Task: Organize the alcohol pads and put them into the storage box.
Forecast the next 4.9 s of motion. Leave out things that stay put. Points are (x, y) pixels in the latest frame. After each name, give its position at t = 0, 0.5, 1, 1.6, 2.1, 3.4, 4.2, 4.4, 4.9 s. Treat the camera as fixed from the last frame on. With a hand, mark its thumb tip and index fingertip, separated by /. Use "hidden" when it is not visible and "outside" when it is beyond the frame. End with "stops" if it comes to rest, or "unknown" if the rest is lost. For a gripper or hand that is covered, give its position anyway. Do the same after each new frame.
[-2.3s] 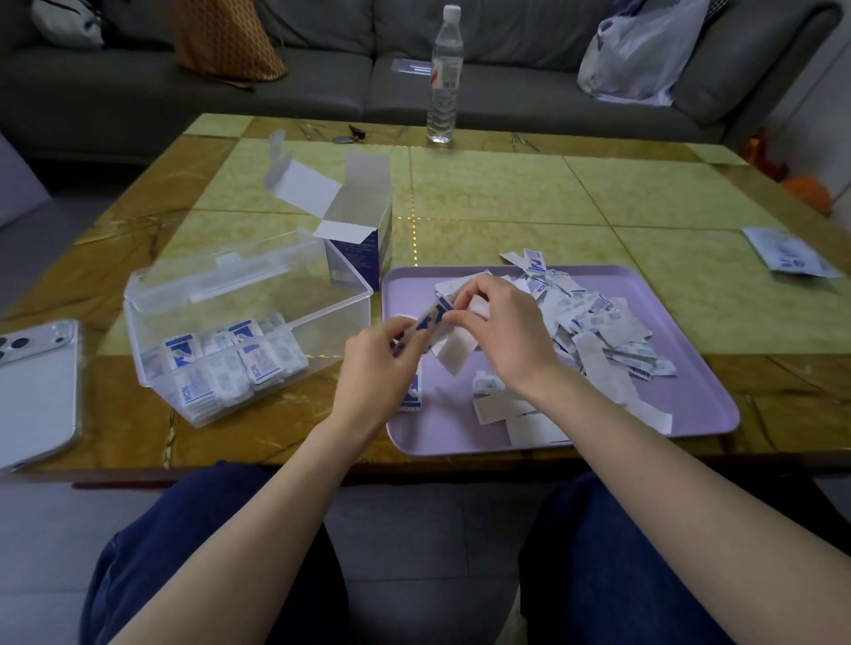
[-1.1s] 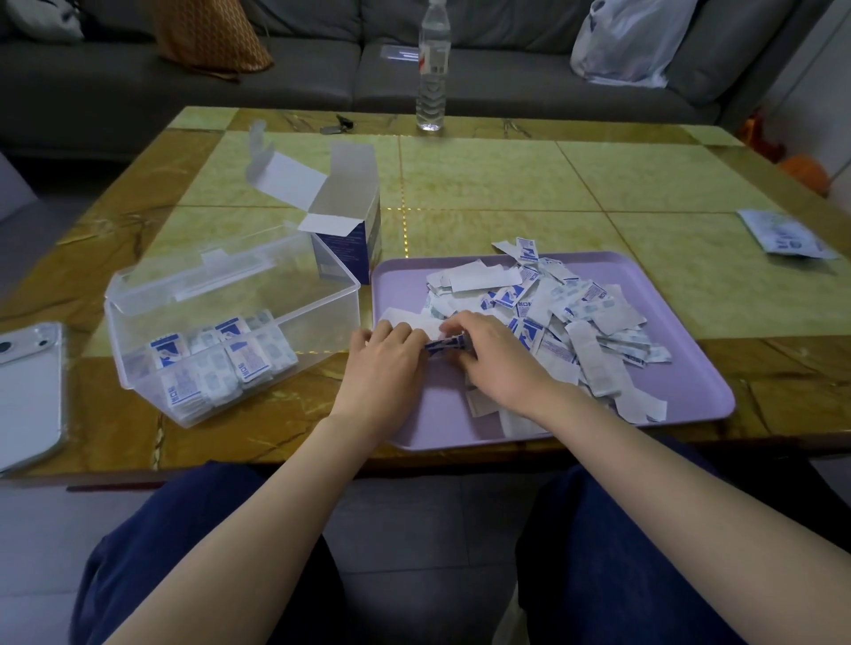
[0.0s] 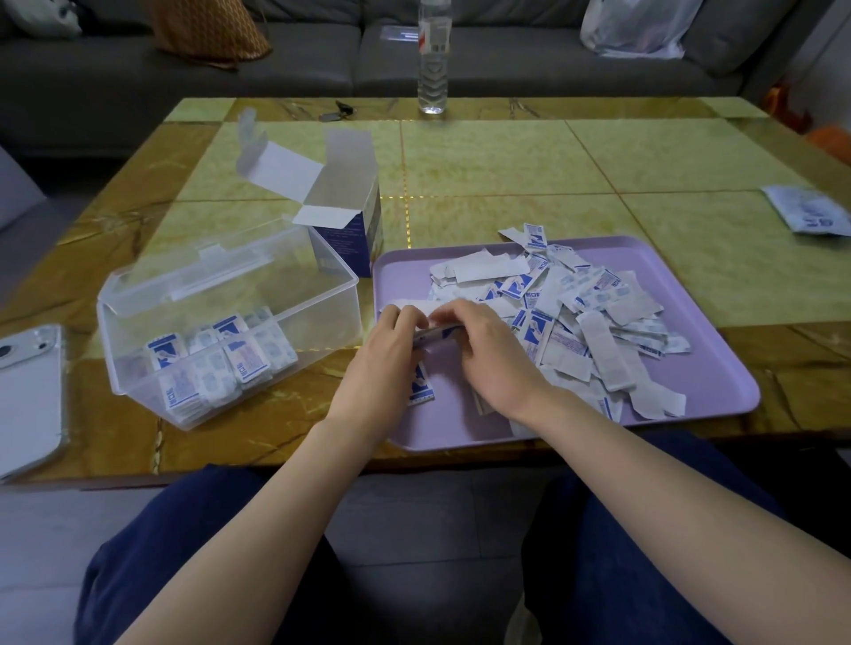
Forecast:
stack of blue-and-white alcohol pads: (436, 332) (437, 335) (436, 334) (424, 328) (289, 299) (259, 331) (265, 344) stops
left hand: (413, 346)/(424, 326) (402, 338)/(408, 334) (410, 339)/(406, 290) (403, 322)/(404, 331) (268, 291)/(267, 281) (110, 352)/(141, 342) stops
right hand: (459, 336)/(433, 314) (470, 334)/(442, 322) (468, 335)/(442, 318) (438, 327)/(421, 324) (285, 289)/(294, 298) (265, 333)/(279, 334) (238, 355)/(270, 353) (241, 350)/(265, 331) (231, 343)/(253, 339)

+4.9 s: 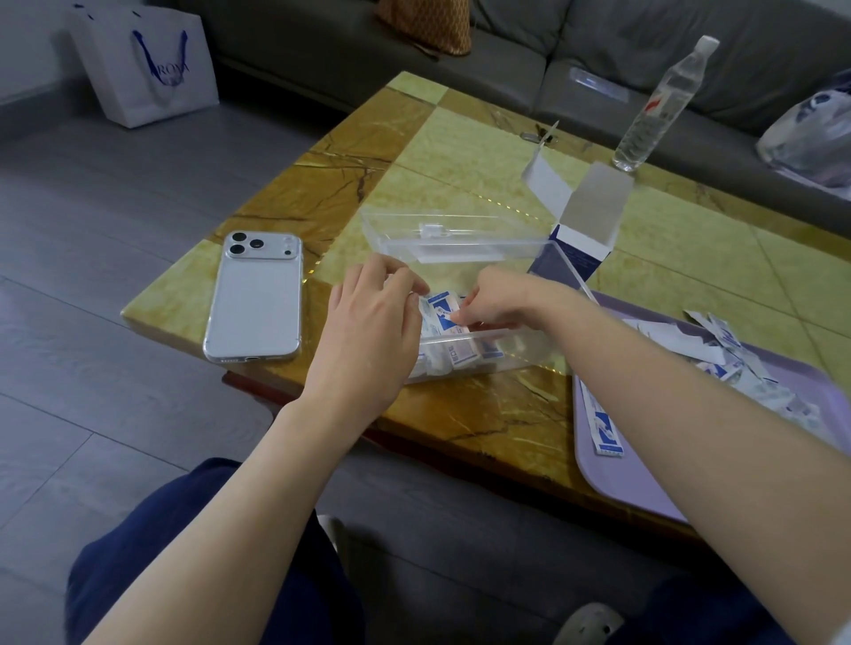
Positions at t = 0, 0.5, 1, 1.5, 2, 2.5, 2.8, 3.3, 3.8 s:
stack of white alcohol pads: hidden hidden hidden (626, 353) (631, 348) (641, 380) (656, 352) (666, 378) (690, 377)
left hand: (406, 294)/(414, 292) (407, 294)/(416, 290) (451, 308)/(467, 287) (613, 407)/(612, 373) (619, 410)/(611, 377) (624, 419)/(604, 380) (625, 398)/(616, 374) (623, 398)/(629, 347) (621, 401)/(606, 376)
right hand: (448, 318)/(469, 323) (455, 312)/(466, 316) (534, 264)/(530, 257) (641, 361)/(651, 335) (602, 370)/(616, 353) (623, 391)/(629, 386) (643, 360)/(632, 309) (621, 397)/(627, 355) (646, 371)/(651, 364)

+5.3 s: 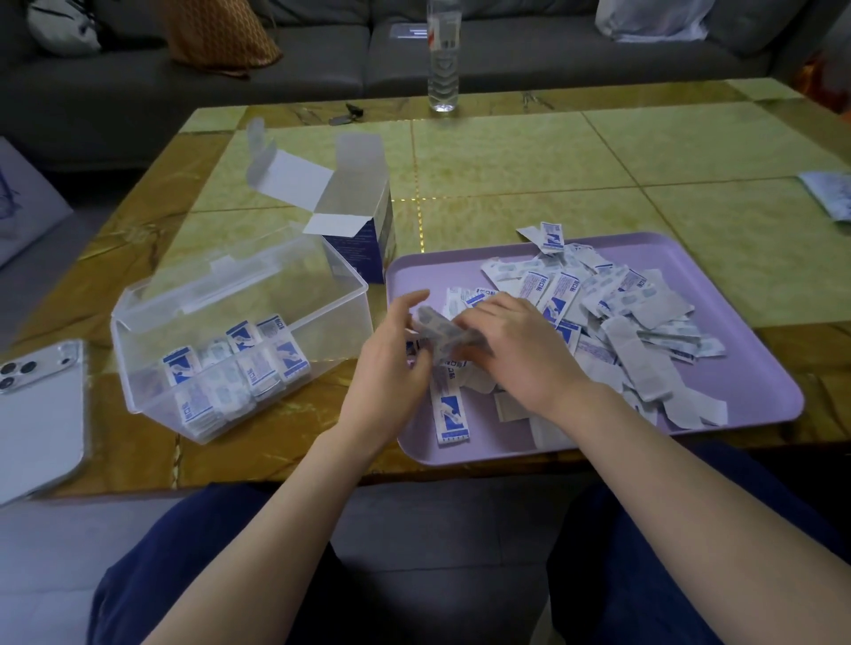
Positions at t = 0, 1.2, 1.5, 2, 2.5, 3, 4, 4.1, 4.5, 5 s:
stack of white alcohol pads: (443, 332) (441, 345) (439, 346) (443, 349) (449, 346) (450, 355) (397, 319) (384, 312) (300, 283) (257, 276)
left hand: (425, 344)/(428, 290) (422, 346)/(419, 343) (416, 345)/(404, 328) (415, 356)/(407, 324) (426, 361)/(422, 353) (443, 361)/(424, 356) (378, 314)/(379, 320) (362, 302)/(367, 310) (266, 280)/(278, 286) (237, 324)/(203, 264)
right hand: (455, 351)/(459, 337) (462, 351)/(445, 327) (467, 348)/(449, 326) (464, 347)/(448, 337) (461, 349)/(447, 318) (467, 351)/(436, 317) (421, 327)/(407, 321) (407, 319)/(391, 310) (319, 282)/(324, 274) (280, 260)/(281, 264)

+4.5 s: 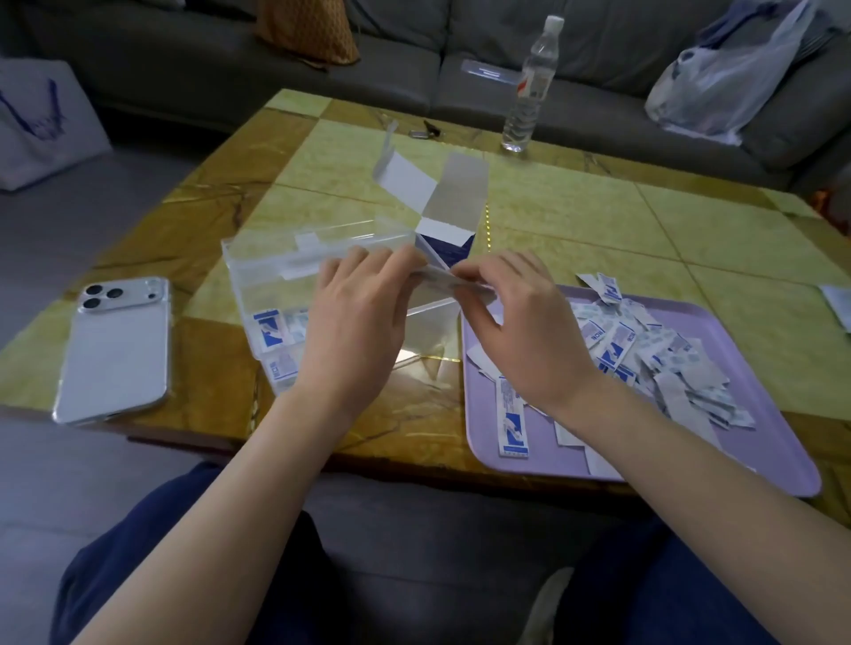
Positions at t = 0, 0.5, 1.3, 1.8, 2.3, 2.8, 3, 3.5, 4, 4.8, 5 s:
stack of white alcohol pads: (443, 278) (380, 260) (389, 308) (397, 333) (399, 335) (388, 329) stops
stack of blue-and-white alcohol pads: (511, 418) (511, 418) (511, 418) (511, 418) (511, 418) (511, 418) (511, 418) (511, 418) (509, 418) (511, 348) (522, 339)
left hand: (412, 268)/(414, 275) (363, 300)/(344, 239) (352, 316)/(361, 310) (352, 311)/(360, 306) (355, 315)/(361, 310) (390, 325)/(395, 312) (451, 352)/(461, 338) (526, 401)/(501, 335) (529, 400)/(496, 351) (514, 338)/(500, 343) (531, 330)/(517, 331)
right hand: (460, 281)/(455, 274) (403, 252)/(398, 255) (411, 300)/(408, 302) (395, 324)/(408, 310) (402, 316)/(406, 311) (427, 235)/(421, 225) (517, 262)/(514, 250) (527, 360)/(535, 328) (505, 338)/(508, 314) (545, 296)/(548, 304) (556, 310)/(554, 303)

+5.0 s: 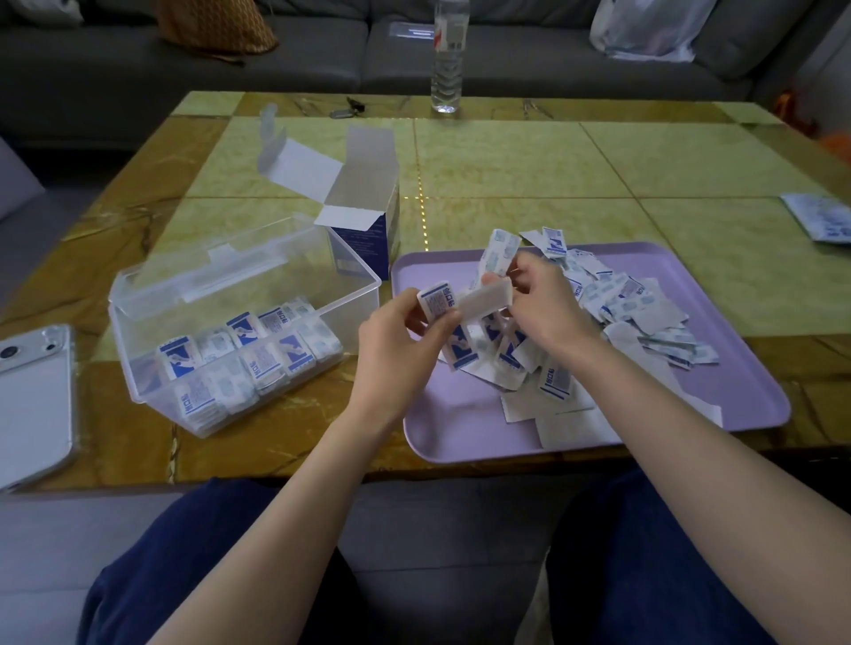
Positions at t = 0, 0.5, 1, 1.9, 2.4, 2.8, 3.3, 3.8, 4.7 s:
stack of blue-and-white alcohol pads: (447, 319) (444, 317) (458, 323) (450, 326) (454, 331) (456, 337) (455, 328) (452, 320) (444, 324)
left hand: (455, 308)/(443, 311) (448, 306)/(429, 299) (455, 329)/(448, 328) (449, 315)/(437, 321) (432, 342)/(438, 309) (438, 338)/(431, 335) (434, 342)/(431, 336) (429, 323)/(436, 322) (410, 324)/(426, 311)
right hand: (487, 279)/(485, 271) (455, 327)/(434, 316) (468, 314)/(473, 303) (436, 355)/(443, 330) (476, 337)/(458, 327) (476, 339)/(449, 318) (480, 348)/(451, 312) (471, 317)/(471, 313) (470, 318)/(464, 309)

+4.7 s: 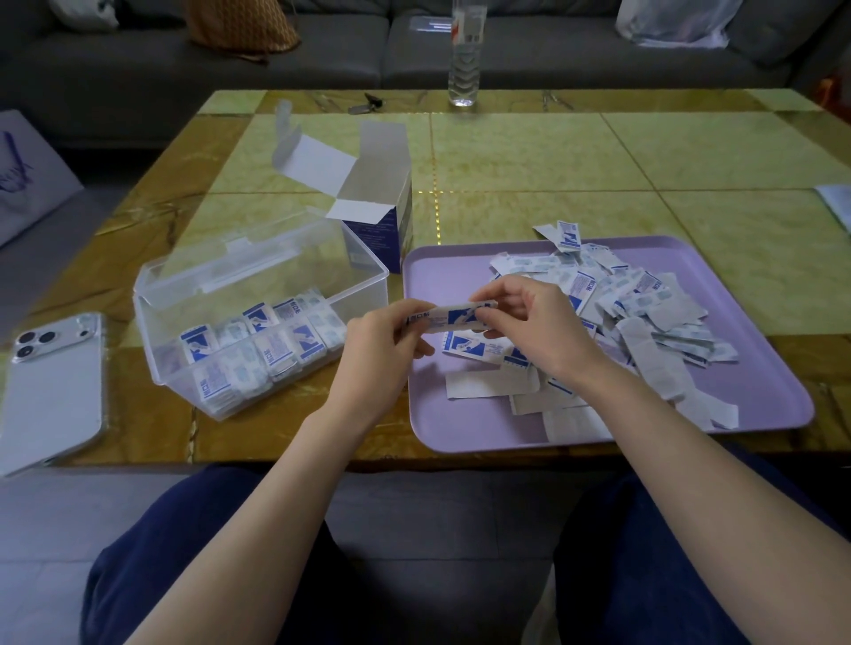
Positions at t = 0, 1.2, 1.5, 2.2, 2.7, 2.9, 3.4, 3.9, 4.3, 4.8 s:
stack of blue-and-white alcohol pads: (451, 317) (311, 293) (292, 254) (297, 309) (298, 316) stops
left hand: (418, 316)/(434, 303) (264, 294)/(263, 259) (230, 328)/(225, 332) (220, 340)/(221, 345) (223, 342)/(220, 348) (220, 340)/(219, 347) (211, 310)/(214, 324) (439, 342)/(435, 326) (494, 358)/(487, 310) (491, 347)/(476, 320)
right hand: (477, 311)/(471, 301) (325, 289)/(316, 285) (303, 254)/(305, 259) (304, 317)/(317, 311) (306, 327)/(317, 312) (296, 315)/(313, 310) (291, 245)/(287, 247) (503, 302)/(519, 265) (497, 350)/(505, 290) (515, 333)/(505, 294)

